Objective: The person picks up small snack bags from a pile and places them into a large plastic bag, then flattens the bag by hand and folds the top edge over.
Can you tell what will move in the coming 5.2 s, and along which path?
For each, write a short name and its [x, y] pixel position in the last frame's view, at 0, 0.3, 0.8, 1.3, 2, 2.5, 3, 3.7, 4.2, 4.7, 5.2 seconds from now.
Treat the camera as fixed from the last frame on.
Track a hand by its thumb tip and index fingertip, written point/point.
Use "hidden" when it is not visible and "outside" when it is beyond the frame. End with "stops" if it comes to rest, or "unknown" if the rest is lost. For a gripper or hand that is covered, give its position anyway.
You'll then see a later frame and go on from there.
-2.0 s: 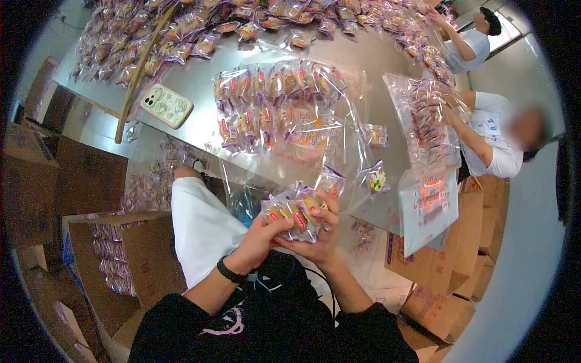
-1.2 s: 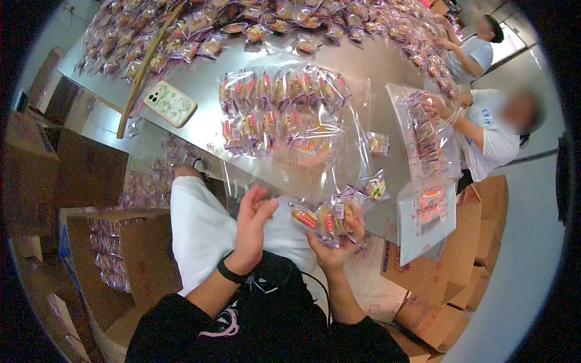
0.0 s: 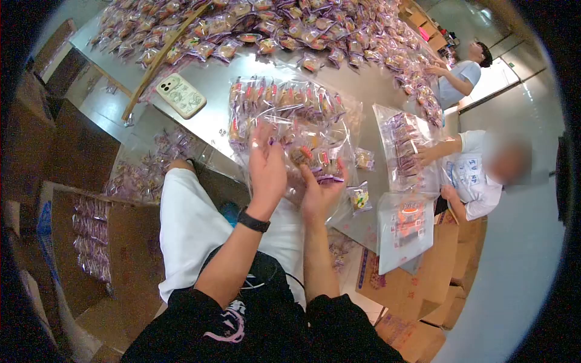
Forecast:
large clear plastic bag: [290, 141] [294, 142] [290, 140] [292, 139] [286, 134] [287, 132] [287, 127] [277, 126] [277, 128] [276, 132] [270, 139]
bunch of small snack packets: [318, 162] [328, 152] [323, 143] [326, 140] [326, 145] [322, 133] [319, 127] [310, 120] [309, 117] [306, 117] [306, 128]
left hand: [277, 142]/[261, 121] [285, 155]/[283, 132] [289, 143]/[287, 129] [287, 137]/[282, 125] [300, 147]/[305, 128] [312, 144]/[310, 124] [314, 140]/[316, 119] [313, 134]/[318, 112] [324, 133]/[330, 117] [324, 141]/[330, 122] [317, 145]/[324, 124]
right hand: [301, 167]/[338, 156] [306, 144]/[339, 146] [304, 133]/[338, 136] [304, 135]/[341, 138] [329, 142]/[338, 133] [333, 134]/[335, 128] [325, 134]/[336, 124] [326, 136]/[333, 123] [328, 158]/[337, 139] [333, 154]/[335, 149] [332, 170]/[337, 167]

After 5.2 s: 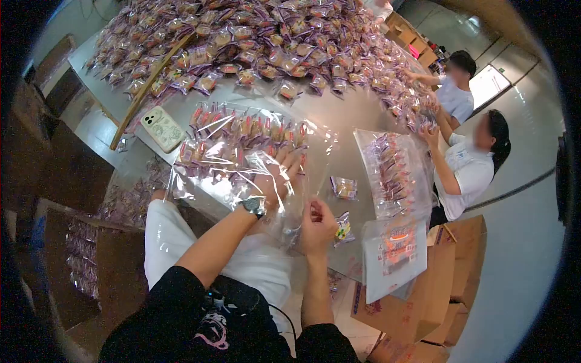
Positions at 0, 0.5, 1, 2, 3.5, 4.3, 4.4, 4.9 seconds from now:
large clear plastic bag: [247, 172] [243, 170] [241, 165] [238, 155] [241, 157] [236, 159] stops
bunch of small snack packets: [280, 162] [281, 161] [276, 155] [271, 152] [279, 151] [274, 149] stops
left hand: [293, 177]/[300, 156] [240, 175]/[240, 150] [242, 168]/[243, 150] [234, 149]/[237, 129] [245, 153]/[252, 133] [183, 167]/[162, 143] [178, 166]/[168, 149] [182, 188]/[178, 171]
right hand: [307, 204]/[313, 200] [245, 211]/[252, 187] [260, 167]/[260, 147] [250, 146]/[253, 134] [262, 156]/[271, 138] [215, 158]/[213, 130] [207, 152]/[208, 127] [202, 164]/[187, 147]

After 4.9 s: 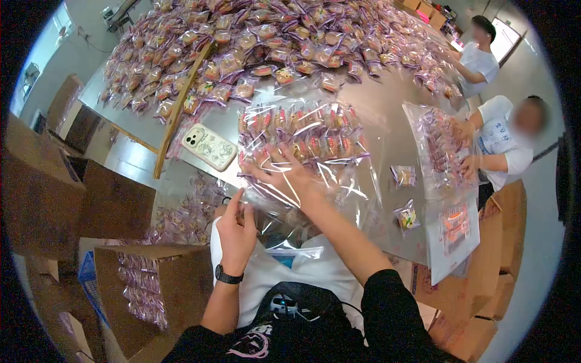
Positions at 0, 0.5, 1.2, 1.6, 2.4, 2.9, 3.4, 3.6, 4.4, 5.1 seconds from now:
large clear plastic bag: [301, 168] [302, 168] [303, 169] [302, 168] [301, 167] [294, 163] [290, 165] [294, 164] [302, 163] [302, 163]
small purple-edged snack packet: [329, 83] [329, 83] [329, 83] [329, 83] [329, 83] [324, 83] [326, 112] [327, 130] [327, 265] [345, 241]
small purple-edged snack packet: [284, 76] [284, 76] [284, 76] [284, 76] [284, 76] [284, 76] [281, 82] [294, 70] [296, 240] [287, 246]
left hand: [250, 208]/[242, 191] [247, 214]/[245, 202] [239, 210]/[236, 200] [240, 214]/[237, 203] [304, 213]/[297, 191] [299, 170]/[295, 142] [300, 169]/[294, 144] [298, 175]/[290, 150] [294, 253]/[299, 227] [301, 267]/[276, 229]
right hand: [264, 178]/[246, 163] [260, 170]/[250, 154] [275, 166]/[274, 144] [272, 168]/[261, 149] [358, 127]/[357, 115] [317, 95]/[324, 78] [282, 91]/[281, 71] [291, 81]/[296, 58] [301, 275]/[307, 243] [334, 258]/[387, 219]

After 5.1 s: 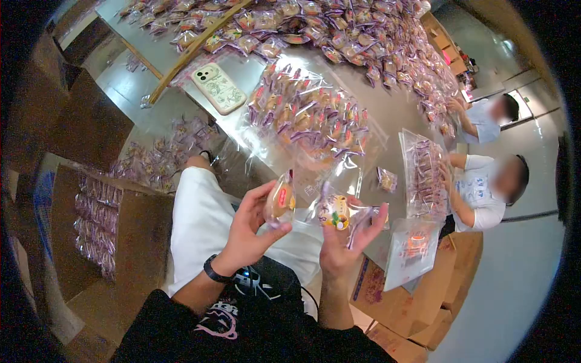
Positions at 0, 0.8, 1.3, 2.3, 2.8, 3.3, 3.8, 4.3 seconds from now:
small purple-edged snack packet: [336, 213] [303, 212] [324, 210] [348, 211] [327, 219] [340, 218] [318, 184] [341, 155]
small purple-edged snack packet: [281, 201] [275, 210] [297, 217] [327, 219] [313, 234] [323, 231] [308, 189] [326, 152]
left hand: [290, 227]/[274, 182] [292, 232]/[267, 191] [277, 243]/[289, 196] [302, 220]/[311, 205] [289, 190]/[289, 159] [298, 187]/[296, 151] [324, 139]/[331, 133] [311, 138]/[322, 119]
right hand: [324, 226]/[380, 204] [270, 244]/[309, 202] [274, 236]/[321, 208] [307, 223]/[342, 205] [300, 243]/[319, 210] [310, 239]/[340, 210] [325, 181]/[321, 173] [344, 157]/[339, 145]

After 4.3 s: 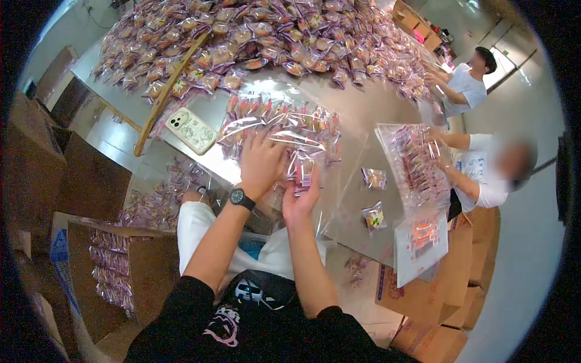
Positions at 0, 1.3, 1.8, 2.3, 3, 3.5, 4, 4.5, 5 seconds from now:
large clear plastic bag: [277, 159] [280, 153] [277, 154] [277, 152] [277, 147] stops
small purple-edged snack packet: [310, 170] [315, 146] [306, 141] [306, 140] hidden hidden hidden hidden hidden
small purple-edged snack packet: [298, 170] [304, 147] [290, 142] [291, 142] hidden hidden hidden hidden hidden
left hand: [282, 158]/[287, 139] [276, 156]/[278, 134] [273, 147]/[270, 134] [277, 152]/[278, 127] [276, 148]/[278, 129] [267, 143]/[275, 128] [276, 141]/[274, 117] [279, 137]/[280, 123] [277, 134]/[282, 112]
right hand: [316, 169]/[310, 159] [294, 141]/[313, 135] [281, 143]/[296, 135] [283, 153]/[292, 130] [288, 155]/[291, 131] [285, 148]/[290, 126] [284, 138]/[288, 120] [295, 140]/[301, 115] [290, 136]/[297, 115]

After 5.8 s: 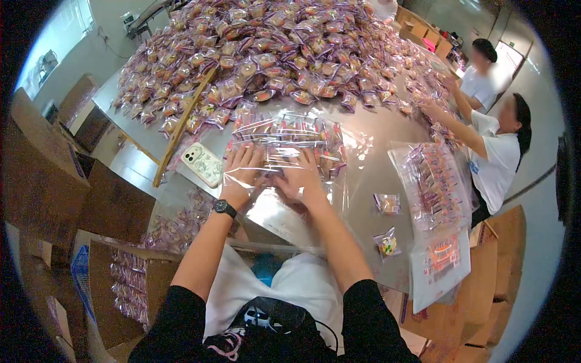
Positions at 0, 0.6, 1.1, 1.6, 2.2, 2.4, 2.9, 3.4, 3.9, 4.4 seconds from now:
large clear plastic bag: [287, 174] [281, 171] [278, 170] [277, 165] [274, 167] [277, 166] [274, 171] [278, 173] [279, 172] [281, 169]
left hand: [266, 178]/[260, 147] [255, 169]/[254, 146] [253, 160]/[255, 141] [253, 160]/[256, 143] [255, 163]/[256, 144] [255, 182]/[253, 160] [224, 198]/[221, 187] [219, 205]/[218, 197] [217, 207]/[216, 198] [266, 185]/[253, 164]
right hand: [275, 179]/[274, 152] [266, 173]/[270, 152] [267, 163]/[274, 147] [264, 163]/[264, 144] [267, 160]/[262, 144] [268, 162]/[266, 143] [247, 173]/[240, 150] [240, 167]/[235, 154] [263, 185]/[261, 163] [270, 168]/[274, 149]

